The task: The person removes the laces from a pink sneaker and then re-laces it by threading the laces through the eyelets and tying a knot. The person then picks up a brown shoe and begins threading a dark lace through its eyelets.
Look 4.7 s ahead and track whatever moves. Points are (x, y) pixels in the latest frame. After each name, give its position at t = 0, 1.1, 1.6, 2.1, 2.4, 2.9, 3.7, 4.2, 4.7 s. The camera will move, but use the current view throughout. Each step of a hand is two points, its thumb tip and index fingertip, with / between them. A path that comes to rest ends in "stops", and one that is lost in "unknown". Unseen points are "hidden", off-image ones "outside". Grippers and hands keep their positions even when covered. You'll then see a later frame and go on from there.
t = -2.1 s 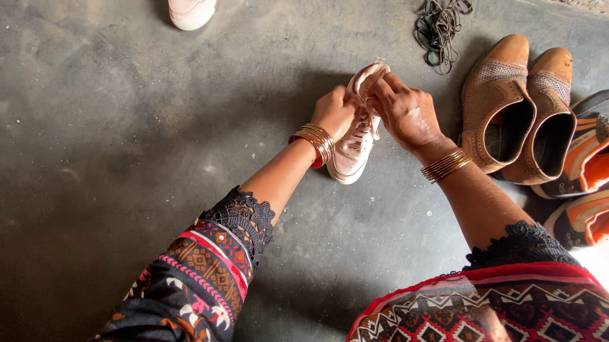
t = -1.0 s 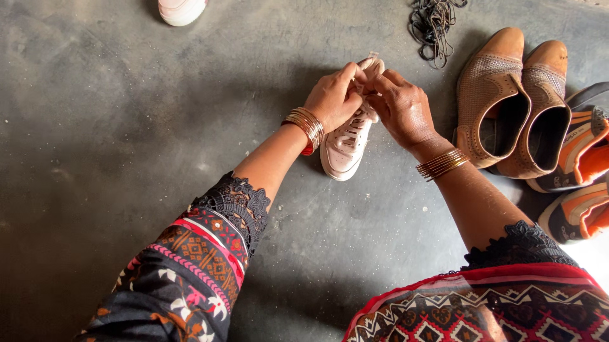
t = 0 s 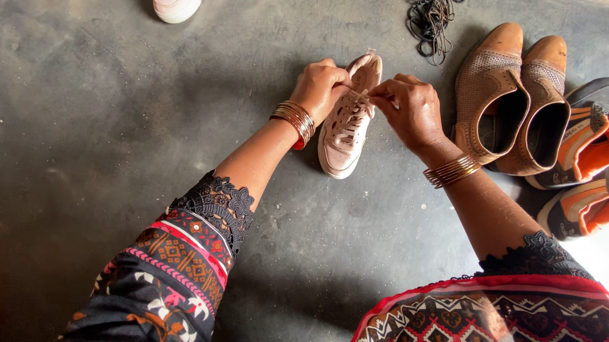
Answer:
left hand: (347, 88)/(347, 85) (356, 86)/(345, 90) (349, 80)/(336, 81) (356, 80)/(343, 83) (376, 96)/(363, 94) (357, 89)/(351, 87) (353, 86)/(350, 87) (353, 84)/(350, 85) (348, 79)/(355, 71)
right hand: (372, 100)/(375, 95) (373, 115)/(386, 118) (375, 117)/(386, 121) (375, 121)/(387, 120) (367, 122)/(383, 115) (368, 115)/(380, 111) (372, 112)/(376, 110) (376, 112)/(379, 113) (389, 96)/(386, 90)

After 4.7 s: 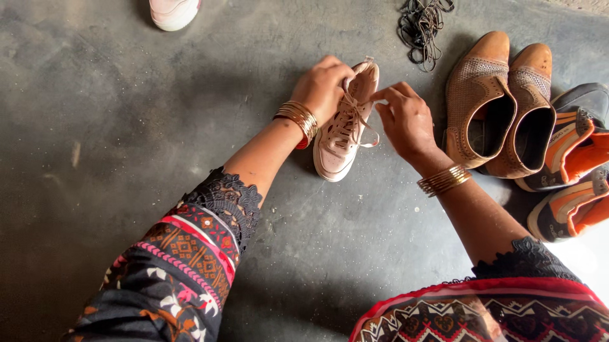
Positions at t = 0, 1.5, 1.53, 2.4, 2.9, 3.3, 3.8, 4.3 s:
pink sneaker: (345, 122) (343, 131) (343, 131) (337, 118) (333, 119) (326, 119) (326, 109) (330, 107)
left hand: (338, 88)/(345, 80) (336, 126)/(356, 81) (338, 127)/(352, 80) (305, 130)/(317, 85) (309, 148)/(289, 98) (293, 117)/(288, 82) (350, 135)/(305, 111) (326, 127)/(312, 92)
right hand: (378, 104)/(375, 98) (367, 108)/(367, 109) (367, 108)/(367, 109) (360, 109)/(357, 107) (379, 97)/(375, 87) (351, 109)/(344, 99) (347, 121)/(359, 96) (356, 115)/(362, 112)

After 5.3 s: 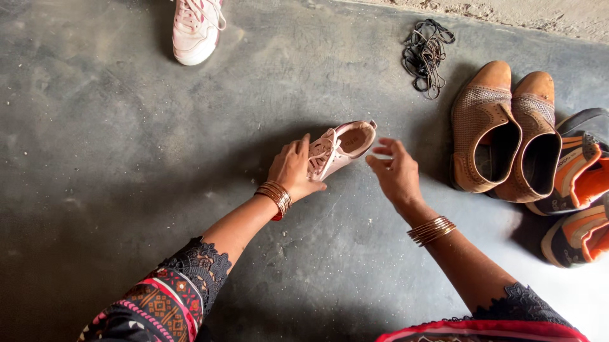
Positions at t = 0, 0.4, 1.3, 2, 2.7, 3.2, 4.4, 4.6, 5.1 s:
pink sneaker: (328, 154) (326, 148) (325, 149) (322, 141) (234, 103) (147, 57) (163, 4) stops
pink sneaker: (198, 19) (198, 19) (198, 19) (198, 19) (198, 19) (198, 19) outside stops
left hand: (324, 191)/(307, 133) (331, 178)/(305, 137) (317, 202)/(293, 158) (318, 194)/(288, 151) (242, 153)/(204, 122) (181, 109)/(135, 91) (182, 68)/(178, 34) (178, 72)/(180, 36) (205, 69)/(163, 36)
right hand: (370, 155)/(381, 137) (357, 149)/(365, 124) (340, 143)/(347, 135) (331, 151)/(338, 131) (246, 109)/(248, 81) (158, 89)/(151, 40) (196, 29)/outside (191, 37)/outside (192, 68)/(192, 29)

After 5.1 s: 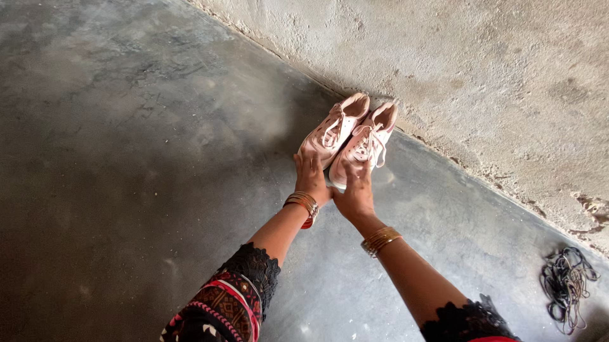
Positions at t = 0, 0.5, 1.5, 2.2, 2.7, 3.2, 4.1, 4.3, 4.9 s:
pink sneaker: (331, 132) (332, 126) (335, 121) (332, 118) (337, 123) (329, 123) (344, 131) stops
left hand: (336, 191)/(314, 151) (316, 177)/(307, 139) (325, 177)/(305, 142) (327, 187)/(307, 150) (310, 178)/(316, 143) (313, 182)/(299, 144) (379, 221)/(375, 187) (398, 240)/(397, 209) (443, 285)/(442, 248)
right hand: (329, 189)/(346, 159) (325, 194)/(338, 160) (350, 160)/(364, 120) (342, 179)/(367, 153) (313, 206)/(333, 168) (314, 206)/(326, 166) (380, 234)/(393, 198) (397, 260)/(412, 222) (447, 303)/(462, 268)

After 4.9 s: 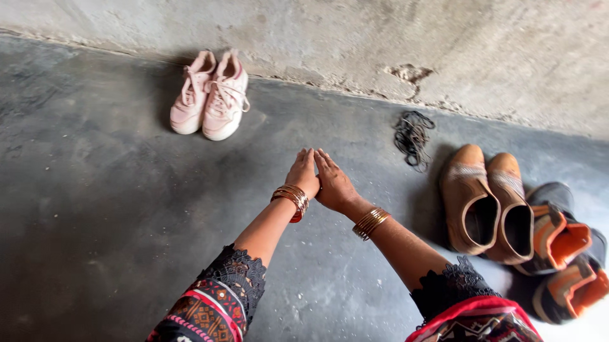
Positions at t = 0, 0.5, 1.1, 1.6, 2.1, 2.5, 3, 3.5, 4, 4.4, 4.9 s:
brown leather shoe: (468, 199) (468, 199) (468, 199) (468, 199) (471, 192) (471, 199) (421, 210) (379, 201) (347, 188) (343, 196) (347, 195)
left hand: (319, 173)/(310, 147) (370, 198)/(364, 162) (445, 240)/(446, 200) (471, 248)/(471, 216) (476, 254)/(479, 233) (436, 232)/(436, 214) (377, 217)/(380, 205) (347, 209)/(349, 199) (347, 193)/(344, 182) (344, 188)/(345, 176) (359, 184)/(355, 173)
right hand: (315, 181)/(316, 151) (373, 201)/(378, 164) (446, 250)/(475, 214) (479, 255)/(499, 222) (458, 240)/(480, 215) (448, 239)/(462, 230) (377, 224)/(378, 213) (398, 226)/(410, 171) (360, 212)/(380, 185) (386, 168)/(407, 149) (407, 156)/(419, 144)

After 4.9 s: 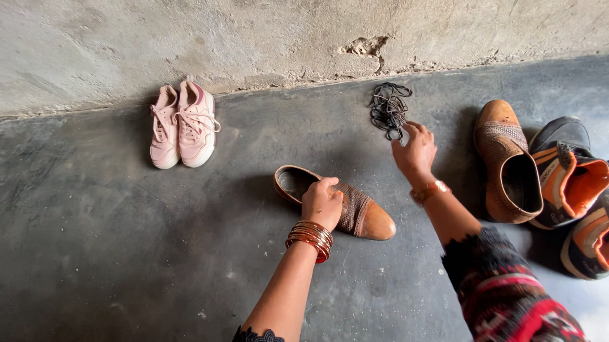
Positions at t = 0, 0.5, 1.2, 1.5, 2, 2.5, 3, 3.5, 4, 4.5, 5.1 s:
thin dark shoelace: (398, 126) (342, 162) (345, 172) (353, 188) (352, 205) (340, 200) (346, 204) (335, 249) (342, 252) (343, 239) (339, 244)
left hand: (340, 191)/(335, 180) (335, 166)/(329, 154) (321, 189)/(316, 166) (314, 201)/(308, 175) (287, 215)/(279, 188) (215, 214)/(201, 192) (274, 220)/(270, 194) (317, 239)/(331, 214) (330, 246)/(326, 207) (323, 237)/(319, 224) (335, 242)/(324, 234)
right hand: (394, 142)/(404, 124) (352, 199)/(346, 182) (378, 200)/(380, 183) (389, 196)/(399, 172) (417, 205)/(420, 196) (439, 201)/(432, 201) (406, 201)/(403, 190) (349, 249)/(339, 227) (350, 250)/(342, 238) (361, 236)/(357, 232) (343, 265)/(344, 243)

